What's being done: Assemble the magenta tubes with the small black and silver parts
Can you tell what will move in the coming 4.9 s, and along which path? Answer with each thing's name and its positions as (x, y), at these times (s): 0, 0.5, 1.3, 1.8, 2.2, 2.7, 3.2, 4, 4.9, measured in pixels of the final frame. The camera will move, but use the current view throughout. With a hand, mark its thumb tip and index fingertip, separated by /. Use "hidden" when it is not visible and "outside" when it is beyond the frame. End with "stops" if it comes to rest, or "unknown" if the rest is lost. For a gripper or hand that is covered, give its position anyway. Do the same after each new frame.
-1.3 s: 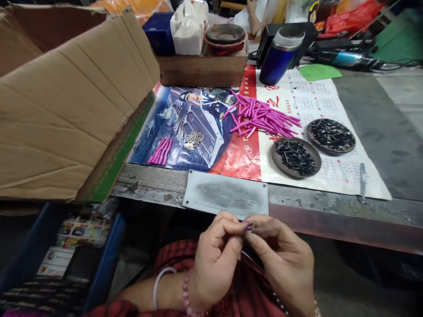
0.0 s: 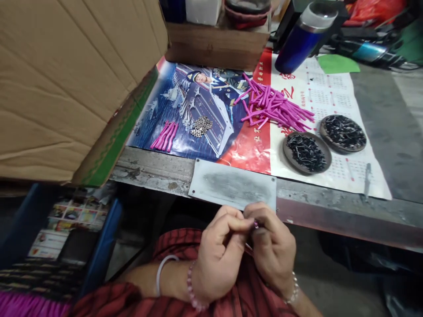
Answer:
magenta tube with black and silver tip: (255, 225) (248, 225) (248, 216) (244, 215) (238, 219) (238, 214) (234, 216) (240, 217) (230, 213)
left hand: (247, 230)/(257, 235) (238, 229)/(249, 231) (239, 223)/(248, 222) (235, 221)/(243, 224) (232, 221)/(238, 224) (230, 221)/(237, 221) (229, 222)/(233, 221) (231, 224)/(238, 225) (223, 219)/(231, 216)
right hand: (255, 221)/(247, 234) (251, 223)/(246, 245) (241, 221)/(245, 223) (237, 215)/(237, 235) (250, 208)/(241, 237) (250, 203)/(254, 206) (238, 205)/(276, 187) (248, 212)/(245, 240) (226, 218)/(228, 223)

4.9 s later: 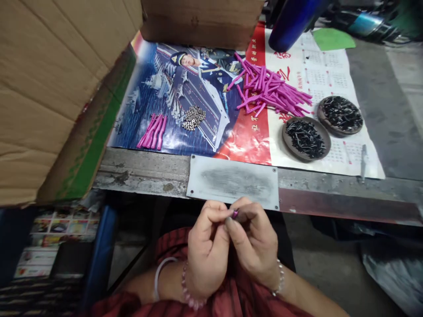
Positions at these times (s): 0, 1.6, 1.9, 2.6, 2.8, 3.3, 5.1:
magenta tube with black and silver tip: (235, 214) (219, 223) (215, 225) (242, 222) (247, 223) (246, 224) hidden
left hand: (227, 221)/(236, 218) (216, 229)/(217, 227) (212, 229)/(214, 227) (245, 224)/(240, 221) (250, 227)/(243, 221) (246, 228)/(246, 226) unknown

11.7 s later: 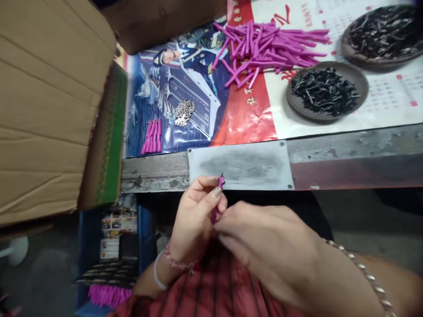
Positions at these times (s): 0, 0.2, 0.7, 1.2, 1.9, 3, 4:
magenta tube with black and silver tip: (218, 194) (219, 198) (238, 207) (237, 207) (233, 206) (235, 214) (220, 203)
left hand: (225, 187)/(218, 182) (226, 195)/(221, 191) (234, 216)/(237, 204) (234, 220)/(238, 210) (231, 216)/(234, 214) (228, 221)/(236, 223) (219, 211)/(222, 206)
right hand: (226, 236)/(220, 237) (239, 199)/(235, 197) (235, 205)/(238, 213) (233, 206)/(242, 216) (233, 204)/(236, 215) (242, 206)/(248, 219) (222, 198)/(228, 216)

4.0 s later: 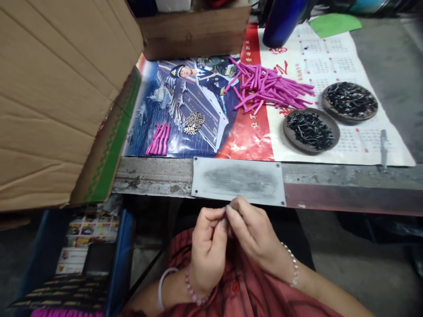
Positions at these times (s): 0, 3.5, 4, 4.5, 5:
magenta tube: hidden (219, 59) (227, 208) (237, 196) (246, 184)
left hand: (224, 219)/(228, 215) (225, 55)/(221, 67) (229, 211)/(228, 209) unknown
right hand: (229, 207)/(233, 225) (250, 189)/(250, 203) (325, 150)/(319, 141) (315, 146)/(308, 142) (309, 141)/(305, 149)

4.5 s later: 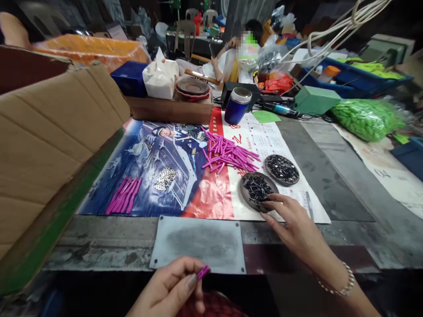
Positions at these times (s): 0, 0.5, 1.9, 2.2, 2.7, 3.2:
magenta tube: (197, 275) (207, 258) (205, 274) (211, 288) (203, 297) (202, 298)
right hand: (265, 212)/(261, 205) (261, 206)/(260, 212) (218, 288)/(213, 293) (225, 276)/(223, 284) (209, 290)/(210, 303) (207, 305)/(200, 296)

